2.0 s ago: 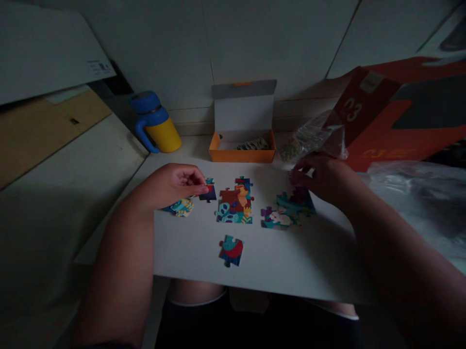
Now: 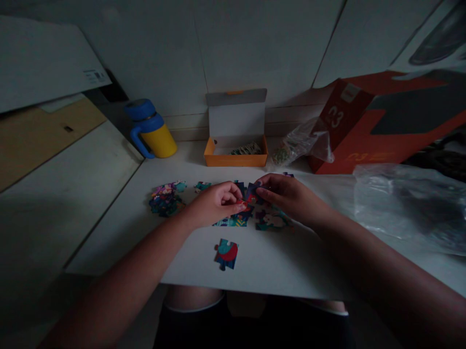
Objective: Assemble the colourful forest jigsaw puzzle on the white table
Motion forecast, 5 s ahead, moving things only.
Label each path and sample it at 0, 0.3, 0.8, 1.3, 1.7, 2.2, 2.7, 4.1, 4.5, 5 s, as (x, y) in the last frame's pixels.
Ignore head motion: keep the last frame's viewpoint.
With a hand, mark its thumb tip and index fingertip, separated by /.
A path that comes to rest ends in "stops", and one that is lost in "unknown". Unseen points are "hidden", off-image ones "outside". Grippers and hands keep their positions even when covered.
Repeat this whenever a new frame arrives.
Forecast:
dark blue puzzle piece with red patch: (240, 206) (245, 205) (245, 202) (245, 202) (236, 192) (208, 188) (207, 205) (206, 190) (206, 199) (208, 198)
purple puzzle piece with red patch: (253, 192) (249, 195) (249, 190) (249, 190) (238, 178) (209, 172) (208, 188) (205, 176) (207, 182) (210, 182)
left hand: (246, 208)/(239, 201) (250, 209)/(243, 206) (249, 204)/(244, 204) (251, 205)/(245, 204) (235, 190)/(232, 192) (213, 182)/(206, 184) (212, 199)/(204, 202) (205, 185)/(201, 189) (209, 193)/(200, 197) (210, 192)/(204, 196)
right hand: (257, 191)/(255, 193) (253, 196)/(252, 194) (254, 191)/(253, 189) (253, 194)/(253, 191) (253, 191)/(254, 189) (241, 239)/(226, 205) (244, 229)/(232, 208) (244, 230)/(232, 208) (247, 225)/(234, 207) (247, 224)/(235, 208)

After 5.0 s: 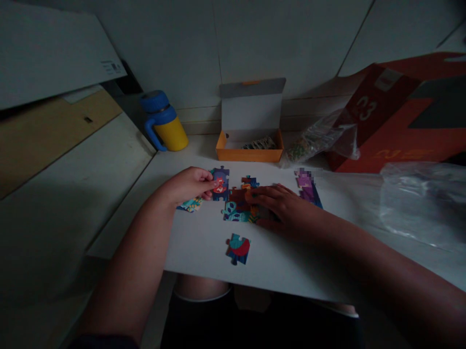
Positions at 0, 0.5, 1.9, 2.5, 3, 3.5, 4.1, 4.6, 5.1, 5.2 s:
dark blue puzzle piece with red patch: (220, 192) (244, 202) (248, 204) (248, 204) (248, 204) (248, 204) (248, 204) (248, 204) (254, 211) (252, 210)
purple puzzle piece with red patch: (221, 175) (246, 185) (251, 191) (251, 191) (251, 191) (251, 191) (251, 191) (251, 191) (259, 197) (255, 197)
teal and red puzzle piece: (238, 248) (238, 248) (234, 197) (219, 194) (215, 196) (218, 196) (222, 196) (226, 196) (233, 200) (235, 203)
joined puzzle section with orange animal and leaves: (240, 206) (240, 206) (240, 206) (240, 206) (240, 206) (240, 206) (244, 210) (249, 212) (253, 222) (253, 223)
left hand: (222, 186)/(215, 189) (243, 195)/(237, 199) (242, 200)/(240, 189) (226, 193)/(225, 184) (218, 189)/(215, 189) (218, 190)/(216, 189) (227, 196)/(226, 192) (232, 198)/(231, 193) (242, 205)/(241, 195) (248, 215)/(246, 193)
right hand: (259, 220)/(247, 203) (260, 206)/(252, 197) (262, 206)/(256, 202) (263, 206)/(257, 202) (263, 207)/(258, 203) (263, 207)/(258, 204) (275, 221)/(271, 202) (288, 225)/(284, 205) (266, 224)/(262, 211) (263, 222)/(259, 212)

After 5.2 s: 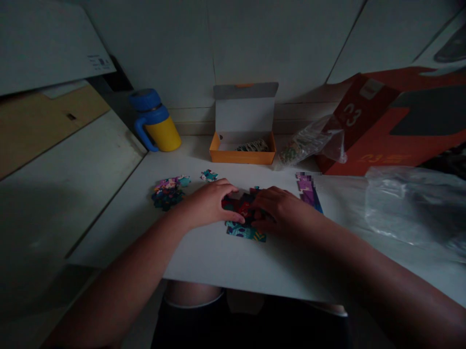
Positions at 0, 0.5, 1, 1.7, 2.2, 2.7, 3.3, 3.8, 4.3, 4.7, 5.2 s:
dark blue puzzle piece with red patch: (244, 213) (234, 206) (220, 195) (225, 194) stops
purple puzzle piece with red patch: (248, 201) (239, 194) (222, 182) (225, 181) (227, 180) (228, 178) (235, 176) (237, 178) (239, 178) (239, 178) (235, 176)
left hand: (241, 217)/(239, 196) (213, 188)/(217, 189) (219, 200)/(219, 194) (222, 195)/(224, 196) (222, 196)/(225, 196) (222, 196)/(225, 196) (222, 194)/(224, 197) (224, 194)/(228, 196) (221, 194)/(227, 199) (223, 194)/(230, 196) (223, 193)/(225, 193)
right hand: (256, 224)/(252, 214) (244, 212)/(243, 204) (236, 194)/(235, 191) (237, 193)/(237, 188) (236, 188)/(229, 180) (239, 187)/(233, 178) (242, 185)/(240, 175) (241, 183)/(244, 181) (243, 183)/(242, 177) (242, 183)/(238, 179) (241, 178)/(236, 176)

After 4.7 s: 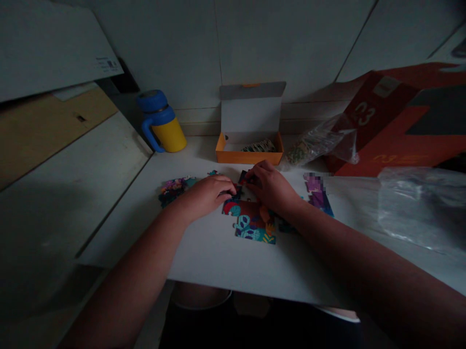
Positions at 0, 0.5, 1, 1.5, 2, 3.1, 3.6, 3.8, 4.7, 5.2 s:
purple puzzle piece with red patch: (247, 178) (243, 177) (235, 181) stops
teal puzzle piece with pink detail: (213, 174) hidden hidden hidden hidden (213, 179) (214, 179) (215, 173) (279, 179) (281, 203)
left hand: (230, 195)/(237, 197) (230, 194)/(232, 194) (229, 194)/(233, 186) (230, 195)/(229, 192) (230, 196)/(231, 191) (217, 184)/(211, 177) (215, 187)/(211, 173) (216, 179)/(216, 169) (262, 221)/(266, 210) (255, 233)/(265, 218)
right hand: (249, 183)/(245, 179) (249, 179)/(243, 177) (243, 184)/(234, 184) (241, 188)/(239, 188) (244, 186)/(237, 186) (253, 179)/(248, 179) (274, 162)/(269, 162) (280, 170)/(274, 168) (284, 176)/(278, 173) (282, 200)/(274, 200)

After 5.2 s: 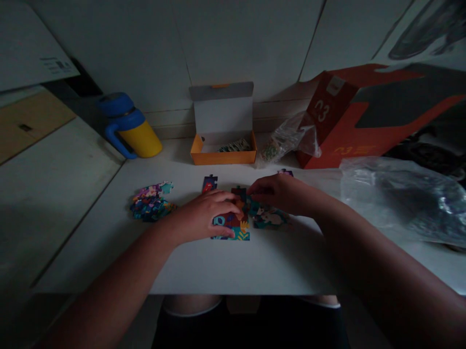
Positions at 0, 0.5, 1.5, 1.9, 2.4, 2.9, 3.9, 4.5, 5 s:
teal puzzle piece with pink detail: (254, 202) (250, 204) (246, 204) (247, 207) (247, 207) (247, 207) hidden (247, 206) (246, 210)
left hand: (232, 234)/(241, 218) (223, 223)/(229, 211) (220, 220)/(226, 210) (228, 219)/(233, 211) (239, 223)/(246, 215) (237, 227)/(241, 221) (251, 247)/(264, 217) (260, 263)/(275, 231) (255, 241)/(265, 212)
right hand: (256, 198)/(249, 199) (252, 200)/(247, 198) (244, 200)/(243, 197) (259, 212)/(260, 198) (270, 232)/(268, 212) (270, 227)/(267, 209) (290, 238)/(276, 208) (289, 231)/(274, 206) (286, 231)/(271, 210)

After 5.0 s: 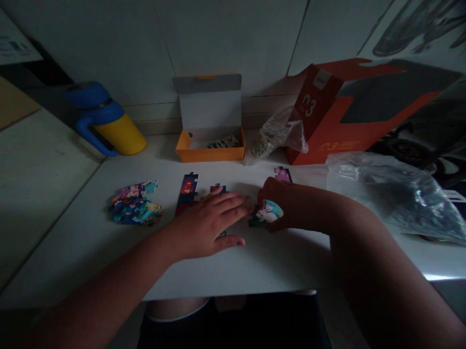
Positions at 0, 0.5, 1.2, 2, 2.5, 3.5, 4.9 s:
turquoise puzzle piece with yellow leaves: (149, 212) (149, 212) (149, 212) (145, 212) (179, 211) hidden hidden
left hand: (242, 241)/(252, 211) (200, 204)/(202, 194) (171, 180)/(177, 178) (154, 211)/(155, 204) (185, 202)/(188, 199) (216, 210)/(215, 212) (215, 210)/(216, 213)
right hand: (274, 228)/(260, 208) (276, 225)/(262, 205) (274, 223)/(263, 206) (256, 190)/(263, 191) (246, 193)/(250, 195) (265, 196)/(261, 189) (303, 211)/(300, 203)

